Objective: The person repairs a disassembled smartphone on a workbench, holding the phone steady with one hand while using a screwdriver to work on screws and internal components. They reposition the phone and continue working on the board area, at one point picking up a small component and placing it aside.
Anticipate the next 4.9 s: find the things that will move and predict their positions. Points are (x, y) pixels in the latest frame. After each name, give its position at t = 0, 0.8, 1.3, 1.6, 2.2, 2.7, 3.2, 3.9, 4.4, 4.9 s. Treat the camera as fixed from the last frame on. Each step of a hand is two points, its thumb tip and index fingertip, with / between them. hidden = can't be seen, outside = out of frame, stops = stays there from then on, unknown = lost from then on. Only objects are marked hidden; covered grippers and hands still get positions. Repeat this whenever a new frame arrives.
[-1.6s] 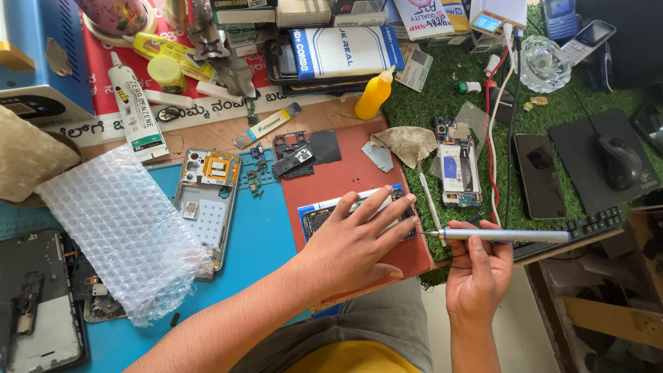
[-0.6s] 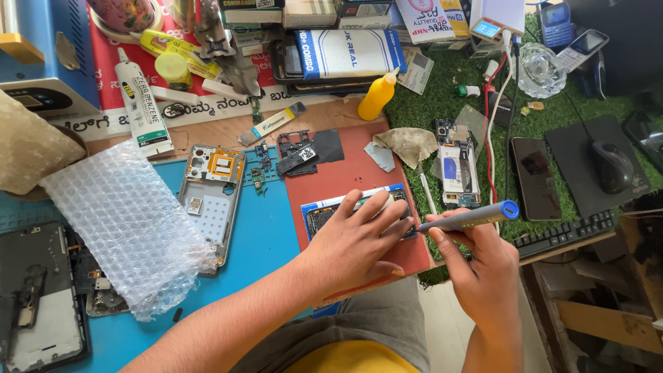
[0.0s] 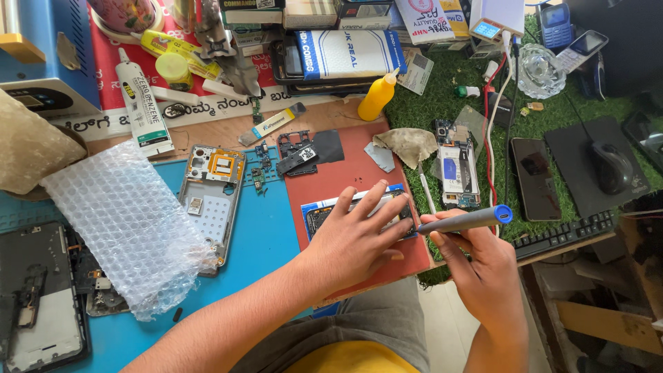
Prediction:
silver electric screwdriver with blue cap: (463, 221) (465, 219) (501, 184) (457, 166) (436, 162) (437, 161) (486, 187) (497, 216) stops
left hand: (397, 259)/(408, 218) (395, 256)/(411, 214) (391, 268)/(391, 217) (396, 269)/(391, 221) stops
right hand: (437, 235)/(437, 215) (441, 234)/(440, 215) (471, 194)/(479, 183) (428, 177)/(433, 166) (405, 174)/(413, 159) (405, 173)/(413, 158) (454, 192)/(463, 179) (470, 220)/(477, 208) (467, 221)/(477, 209) (466, 222)/(478, 210)

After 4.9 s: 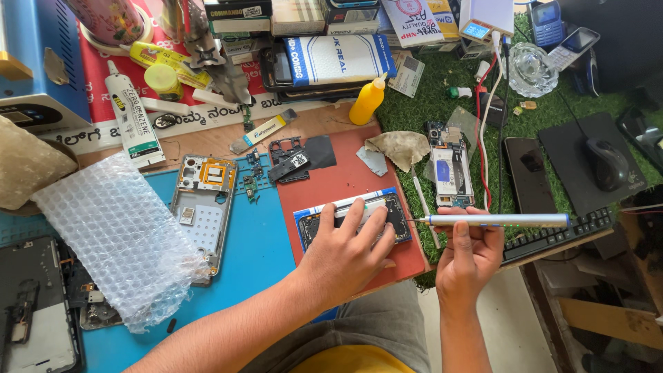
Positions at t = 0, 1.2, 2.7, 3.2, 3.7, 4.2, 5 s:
silver electric screwdriver with blue cap: (494, 220) (493, 224) (428, 191) (414, 175) (430, 180) (452, 144) (410, 153)
left hand: (386, 267)/(384, 225) (386, 267)/(384, 225) (365, 244)/(374, 217) (356, 229)/(372, 202) (367, 234)/(378, 207) (367, 247)/(381, 215) (378, 252)/(380, 221)
right hand: (462, 224)/(474, 210) (461, 226)/(471, 211) (406, 210)/(412, 197) (393, 197)/(401, 190) (413, 200)/(414, 187) (421, 161)/(425, 148) (384, 170)/(390, 155)

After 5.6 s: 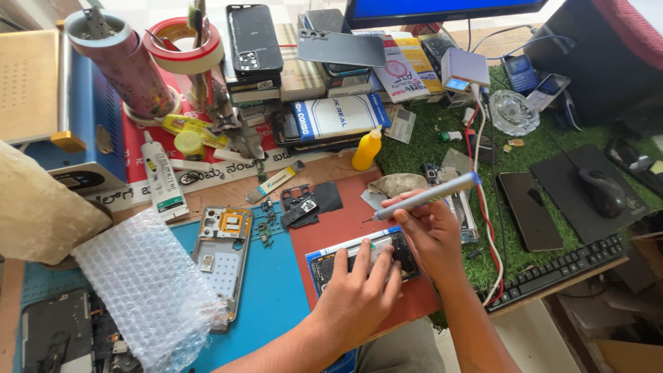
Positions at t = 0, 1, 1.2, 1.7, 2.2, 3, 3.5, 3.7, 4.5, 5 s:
silver electric screwdriver with blue cap: (426, 197) (491, 249) (488, 247) (483, 246) (446, 221) (446, 225) (496, 231) (492, 231) (502, 258) (470, 273)
left hand: (392, 294)/(391, 261) (387, 296)/(391, 262) (387, 296)/(391, 262) (386, 295)/(390, 261) (379, 299)/(391, 262) (377, 299)/(390, 262) (353, 246)/(363, 235) (349, 231)/(360, 226) (372, 244)/(372, 239) (355, 272)/(358, 266)
right hand: (400, 215)/(404, 197) (458, 253)/(471, 233) (456, 252)/(468, 231) (448, 251)/(459, 231) (424, 238)/(428, 224) (425, 242)/(426, 228) (477, 240)/(471, 223) (473, 240)/(469, 224) (482, 263)/(478, 247) (438, 279)/(440, 258)

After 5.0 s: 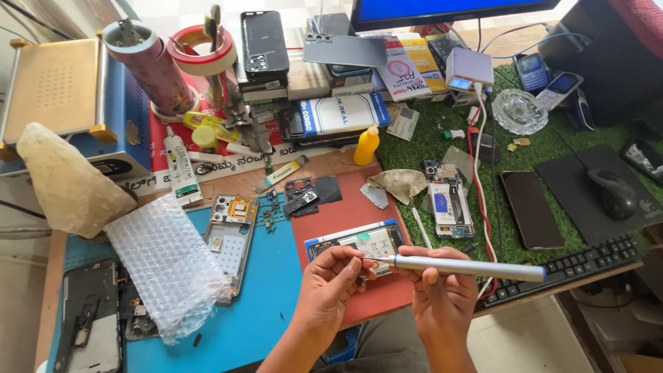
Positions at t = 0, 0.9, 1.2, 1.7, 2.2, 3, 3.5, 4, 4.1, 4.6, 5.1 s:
silver electric screwdriver with blue cap: (464, 266) (468, 265) (421, 251) (400, 243) (379, 239) (427, 250) (415, 248) (411, 240) stops
left hand: (354, 261)/(357, 256) (351, 289)/(333, 255) (316, 314)/(313, 318) (341, 324)/(314, 302) (346, 320)/(318, 295) (348, 317)/(321, 292) (348, 318)/(328, 289) (352, 320)/(314, 285) stops
right hand: (432, 270)/(436, 251) (428, 274)/(432, 252) (389, 269)/(389, 247) (371, 263)/(370, 242) (354, 261)/(353, 237) (400, 256)/(400, 242) (385, 253)/(385, 239) (381, 247)/(379, 235) (380, 247)/(378, 235) (376, 245)/(372, 238) (375, 246)/(372, 236)

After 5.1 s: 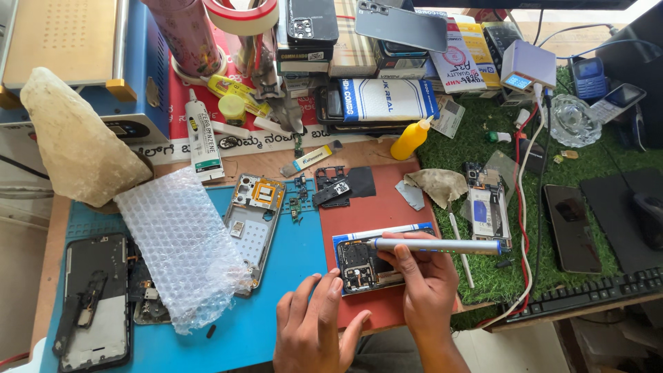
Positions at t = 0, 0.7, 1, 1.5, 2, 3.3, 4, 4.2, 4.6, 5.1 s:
silver electric screwdriver with blue cap: (436, 246) (437, 245) (435, 245) (429, 247) (433, 245) (435, 245) (428, 254) (423, 258) (385, 230) (379, 226)
left hand: (365, 317)/(335, 281) (370, 315)/(341, 283) (371, 316)/(340, 287) (375, 316)/(349, 278) (375, 316)/(345, 275) (372, 310)/(342, 276) (371, 310)/(339, 275) (372, 309)/(339, 272) (362, 298)/(337, 269) (358, 295)/(335, 268)
right hand: (401, 246)/(397, 236) (402, 247)/(401, 235) (401, 247)/(398, 236) (397, 248)/(395, 237) (403, 247)/(400, 236) (402, 246)/(400, 235) (392, 255)/(396, 238) (386, 258)/(394, 238) (367, 245)/(368, 230) (363, 245)/(366, 231)

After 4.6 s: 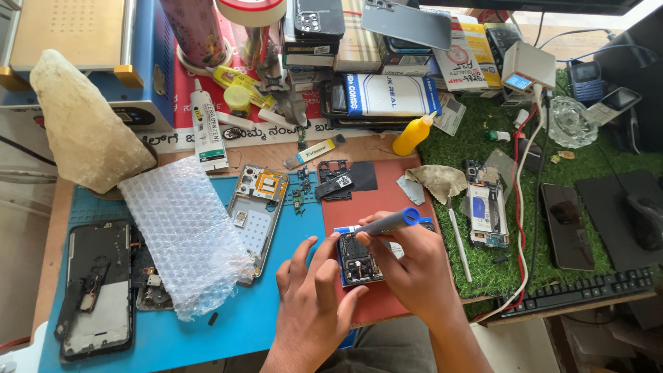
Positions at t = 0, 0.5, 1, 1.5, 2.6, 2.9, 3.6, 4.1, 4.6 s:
silver electric screwdriver with blue cap: (385, 224) (380, 219) (371, 218) (500, 202) (468, 204) (465, 204) (462, 241) (433, 252) (449, 255)
right hand: (368, 239)/(368, 224) (364, 239)/(367, 225) (360, 237)/(357, 223) (472, 205)/(470, 193) (439, 211)/(439, 200) (436, 211)/(435, 198) (433, 249)/(427, 234) (404, 263)/(400, 249) (420, 261)/(417, 248)

